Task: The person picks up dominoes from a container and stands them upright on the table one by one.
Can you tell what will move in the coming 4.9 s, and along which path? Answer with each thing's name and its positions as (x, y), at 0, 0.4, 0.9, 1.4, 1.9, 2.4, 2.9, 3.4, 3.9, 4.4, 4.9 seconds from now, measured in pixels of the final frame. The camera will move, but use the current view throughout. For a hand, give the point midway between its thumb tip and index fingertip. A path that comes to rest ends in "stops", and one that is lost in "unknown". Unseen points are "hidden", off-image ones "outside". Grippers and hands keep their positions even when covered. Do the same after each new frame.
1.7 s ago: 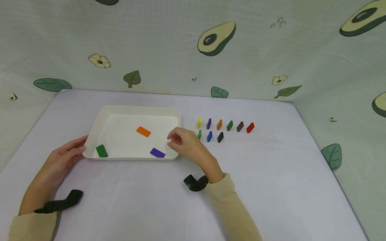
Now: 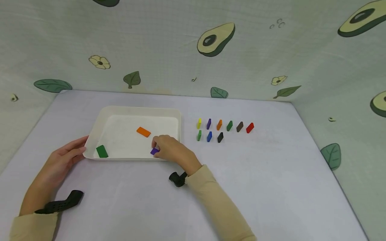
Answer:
purple domino: (156, 152) (156, 150) (156, 149) (156, 147) (161, 145) (169, 146) (177, 144) (192, 140) (208, 135) (215, 134) (221, 132)
right hand: (153, 154) (153, 153) (153, 151) (154, 148) (159, 147) (167, 149) (176, 147) (193, 142) (210, 135) (217, 135) (224, 132)

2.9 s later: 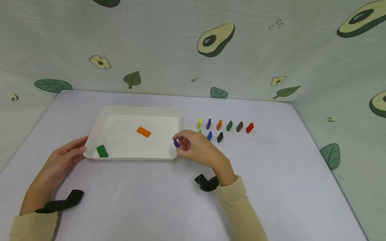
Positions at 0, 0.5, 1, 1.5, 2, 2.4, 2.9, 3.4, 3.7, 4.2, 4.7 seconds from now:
purple domino: (177, 144) (192, 140) (208, 135) (215, 134) (221, 132) (229, 130) (235, 131) (237, 131) (237, 132) (233, 136) (231, 138)
right hand: (176, 147) (192, 142) (209, 135) (217, 134) (223, 132) (233, 129) (239, 130) (242, 131) (241, 132) (238, 136) (236, 137)

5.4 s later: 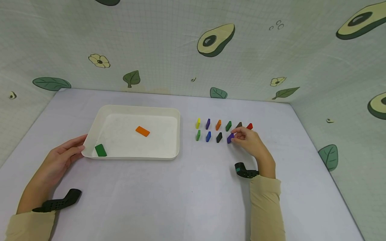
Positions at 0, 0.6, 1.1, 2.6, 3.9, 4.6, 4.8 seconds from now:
right hand: (234, 138) (233, 138) (234, 137) (209, 132) (154, 136) (143, 133) (142, 133)

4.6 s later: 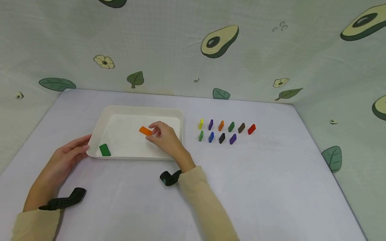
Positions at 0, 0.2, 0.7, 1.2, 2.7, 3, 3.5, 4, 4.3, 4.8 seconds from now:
orange domino: (146, 131) (146, 131) (146, 132) (146, 131) (144, 132) (144, 131) (149, 131) (160, 132) (169, 131) (189, 128)
right hand: (146, 134) (146, 133) (148, 133) (149, 134) (148, 134) (149, 133) (155, 134) (167, 135) (178, 136) (198, 132)

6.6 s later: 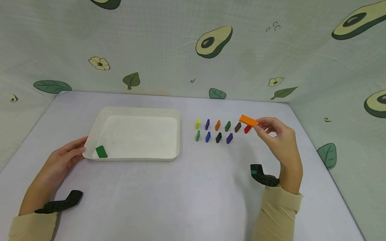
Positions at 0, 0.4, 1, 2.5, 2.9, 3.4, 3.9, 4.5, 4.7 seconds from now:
orange domino: (249, 121) (255, 124) (256, 128) (234, 141) (234, 141) (235, 142) (239, 142) (240, 139) (239, 139)
right hand: (260, 124) (266, 127) (266, 132) (238, 141) (236, 142) (237, 143) (241, 142) (245, 139) (246, 138)

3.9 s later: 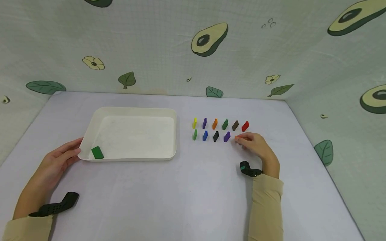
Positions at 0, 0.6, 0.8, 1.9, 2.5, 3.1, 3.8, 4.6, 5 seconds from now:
right hand: (239, 140) (242, 137) (243, 137) (239, 134) (237, 134) (240, 134) (239, 134) (240, 134) (240, 131)

